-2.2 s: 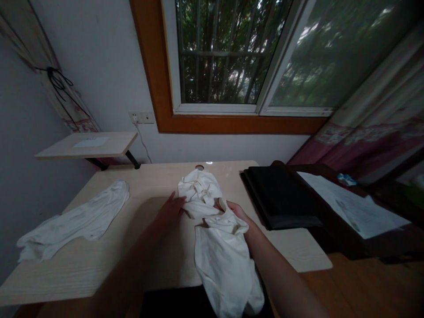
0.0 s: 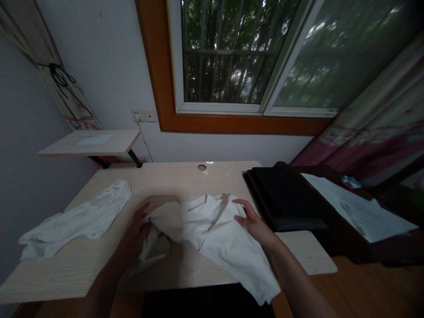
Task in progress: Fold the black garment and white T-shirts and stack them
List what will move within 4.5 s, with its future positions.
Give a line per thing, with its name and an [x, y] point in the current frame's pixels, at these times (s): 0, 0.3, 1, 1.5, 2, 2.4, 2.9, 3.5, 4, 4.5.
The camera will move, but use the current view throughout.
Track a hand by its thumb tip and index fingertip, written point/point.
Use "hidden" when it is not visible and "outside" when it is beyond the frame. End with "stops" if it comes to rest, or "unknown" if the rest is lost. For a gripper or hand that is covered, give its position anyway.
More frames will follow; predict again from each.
white T-shirt: [209, 232] [195, 230] [187, 208] [187, 201] [190, 190] [195, 192] [191, 194] [194, 188] [193, 184] [194, 188]
left hand: [149, 221]/[149, 204] [142, 220]/[148, 206] [147, 186]/[154, 180] [174, 242]/[179, 229] [157, 198]/[157, 197] [153, 183]/[153, 184] [172, 233]/[176, 230] [158, 213]/[168, 203] [157, 201]/[162, 196] [149, 184]/[149, 184]
right hand: [236, 216]/[235, 203] [248, 199]/[249, 191] [224, 186]/[222, 178] [216, 228]/[213, 220] [224, 213]/[218, 210] [252, 202]/[251, 203] [244, 201]/[239, 199] [213, 217]/[208, 210] [220, 204]/[213, 200] [237, 188]/[234, 186]

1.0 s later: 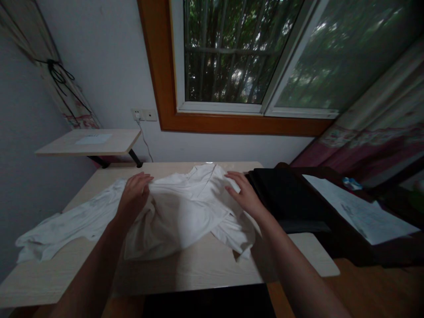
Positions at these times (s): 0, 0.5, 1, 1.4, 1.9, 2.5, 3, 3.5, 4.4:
white T-shirt: [189, 210] [189, 203] [192, 191] [197, 193] [193, 196] [196, 189] [195, 185] [196, 190] [195, 233]
left hand: [148, 187]/[155, 180] [175, 244]/[180, 231] [158, 199]/[158, 198] [155, 184]/[154, 185] [174, 235]/[177, 232] [159, 214]/[169, 205] [158, 202]/[163, 197] [150, 185]/[151, 185] [165, 214]/[168, 210]
right hand: [227, 187]/[225, 180] [218, 230]/[215, 222] [226, 215]/[220, 212] [255, 205]/[254, 206] [247, 203]/[242, 200] [215, 219]/[210, 211] [222, 206]/[215, 202] [240, 190]/[237, 188] [223, 220]/[221, 221]

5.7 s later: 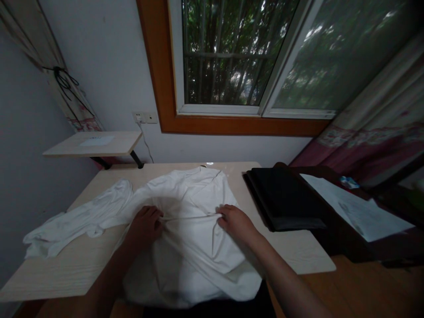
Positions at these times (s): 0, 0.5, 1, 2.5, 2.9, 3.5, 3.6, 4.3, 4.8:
white T-shirt: [192, 231] [190, 231] [192, 232] [186, 230] [187, 229] [180, 234] [179, 235] [183, 234] [185, 229]
crumpled white T-shirt: [83, 218] [83, 218] [83, 218] hidden [80, 208] stops
right hand: [221, 219]/[217, 215] [236, 217]/[239, 220] [264, 189]/[265, 187] [214, 203]/[209, 195] [212, 204]/[208, 196] [197, 215]/[194, 205] [197, 215]/[195, 205] [218, 196]/[216, 191] [207, 187]/[208, 179]

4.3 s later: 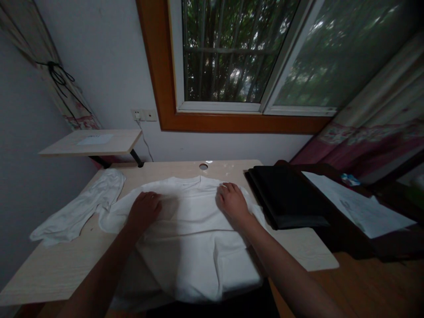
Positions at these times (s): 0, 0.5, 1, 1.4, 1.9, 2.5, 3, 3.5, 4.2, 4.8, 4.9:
white T-shirt: [185, 233] [187, 229] [185, 224] [186, 224] [187, 231] stops
left hand: [160, 203]/[162, 198] [166, 189]/[163, 180] [163, 186]/[163, 177] [162, 188]/[163, 178] [155, 198]/[158, 190] [155, 208]/[157, 199] [161, 194]/[160, 186] [156, 194]/[155, 185] [152, 195]/[151, 185] stops
right hand: [220, 195]/[218, 190] [209, 186]/[210, 178] [208, 181]/[206, 173] [215, 182]/[213, 175] [223, 191]/[218, 185] [226, 202]/[221, 193] [219, 194]/[213, 187] [235, 188]/[234, 182] [243, 189]/[244, 186] [251, 198]/[251, 194] [255, 202]/[255, 199]

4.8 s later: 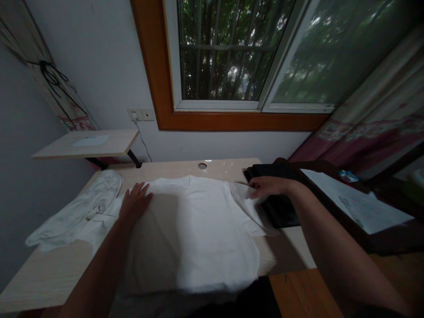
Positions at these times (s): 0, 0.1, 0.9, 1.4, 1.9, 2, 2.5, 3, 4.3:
left hand: [150, 195]/[149, 185] [150, 195]/[149, 185] [150, 195]/[149, 185] [150, 195]/[150, 185] [151, 198]/[154, 194] [153, 199]/[156, 193] [161, 192]/[164, 184] [162, 190]/[165, 182] [193, 194]/[190, 192]
right hand: [251, 197]/[250, 193] [254, 201]/[254, 198] [246, 181]/[241, 175] [224, 190]/[220, 190] [227, 198]/[223, 193] [228, 198]/[222, 193] [231, 189]/[227, 185] [234, 188]/[232, 187] [245, 225]/[240, 210]

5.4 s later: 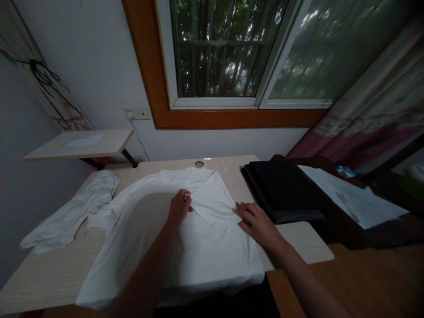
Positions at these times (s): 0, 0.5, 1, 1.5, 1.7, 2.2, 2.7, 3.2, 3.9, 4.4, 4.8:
left hand: [190, 197]/[190, 195] [188, 199]/[191, 196] [187, 199]/[191, 196] [192, 199]/[195, 192] [187, 196]/[185, 186] [155, 185]/[151, 177] [156, 188]/[156, 181] [168, 185]/[169, 178] [149, 196]/[149, 187] [154, 197]/[155, 187] [155, 196]/[154, 187]
right hand: [241, 221]/[234, 213] [233, 225]/[232, 229] [215, 206]/[213, 197] [208, 186]/[212, 176] [209, 185]/[213, 175] [215, 185]/[215, 178] [218, 184]/[217, 180] [228, 183]/[227, 179] [228, 184]/[228, 178] [227, 184]/[226, 180] [220, 190]/[221, 182]

